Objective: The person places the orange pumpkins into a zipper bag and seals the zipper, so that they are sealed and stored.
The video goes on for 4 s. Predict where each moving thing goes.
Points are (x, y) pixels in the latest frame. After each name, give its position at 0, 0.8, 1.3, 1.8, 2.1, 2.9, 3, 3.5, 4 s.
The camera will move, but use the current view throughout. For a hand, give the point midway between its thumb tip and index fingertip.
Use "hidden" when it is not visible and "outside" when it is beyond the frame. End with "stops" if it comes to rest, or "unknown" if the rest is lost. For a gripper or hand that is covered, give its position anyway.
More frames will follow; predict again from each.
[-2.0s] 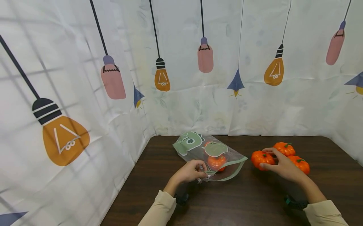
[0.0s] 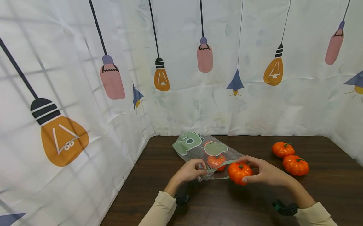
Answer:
small orange pumpkin: (240, 173) (231, 175) (223, 176) (221, 175) (222, 173) (221, 170) (220, 170) (215, 167) (212, 165)
right hand: (236, 172) (227, 174) (217, 175) (215, 173) stops

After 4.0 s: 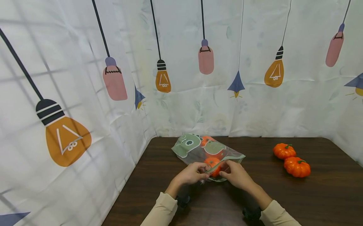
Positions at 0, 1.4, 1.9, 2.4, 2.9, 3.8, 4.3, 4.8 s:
right hand: (215, 173) (213, 174) (226, 167) (245, 155) (263, 149) (289, 153) (293, 158) (293, 162)

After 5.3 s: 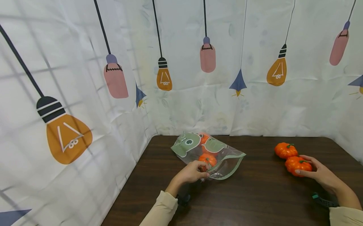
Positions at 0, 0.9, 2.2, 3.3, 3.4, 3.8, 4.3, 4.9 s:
small orange pumpkin: (298, 166) (299, 166) (294, 157) (283, 157) (281, 156) (265, 159) (247, 166) (235, 171)
right hand: (296, 163) (297, 164) (292, 155) (281, 155) (279, 155) (263, 157) (243, 165) (232, 171)

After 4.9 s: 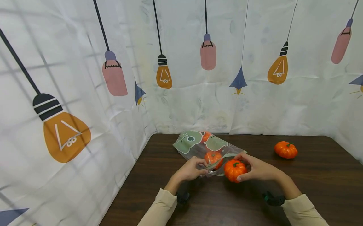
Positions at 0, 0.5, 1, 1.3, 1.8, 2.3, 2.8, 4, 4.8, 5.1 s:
small orange pumpkin: (235, 171) (230, 172) (224, 170) (222, 169) (222, 169) (220, 169) (217, 167) (208, 162) stops
right hand: (232, 170) (226, 171) (219, 169) (217, 168) (218, 167) (219, 169) (219, 169) (214, 173) (235, 161) (254, 149)

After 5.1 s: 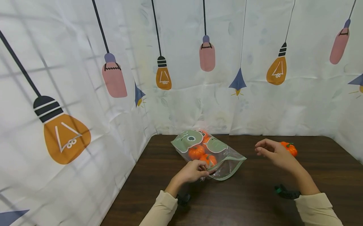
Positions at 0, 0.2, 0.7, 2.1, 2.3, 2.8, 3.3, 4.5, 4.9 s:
right hand: (253, 149) (265, 145) (287, 144) (294, 154) (295, 155) (292, 153) (289, 151) stops

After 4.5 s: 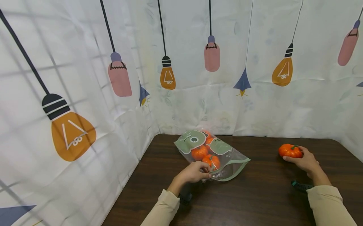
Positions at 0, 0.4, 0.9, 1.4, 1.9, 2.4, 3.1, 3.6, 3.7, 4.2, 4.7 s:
small orange pumpkin: (290, 152) (290, 153) (290, 154) (291, 155) (289, 158) (285, 160) (279, 159) (273, 157) (271, 157) (262, 159) (253, 165)
right hand: (291, 152) (292, 153) (291, 154) (292, 155) (290, 158) (286, 160) (277, 160) (271, 158) (270, 158) (261, 160) (250, 166)

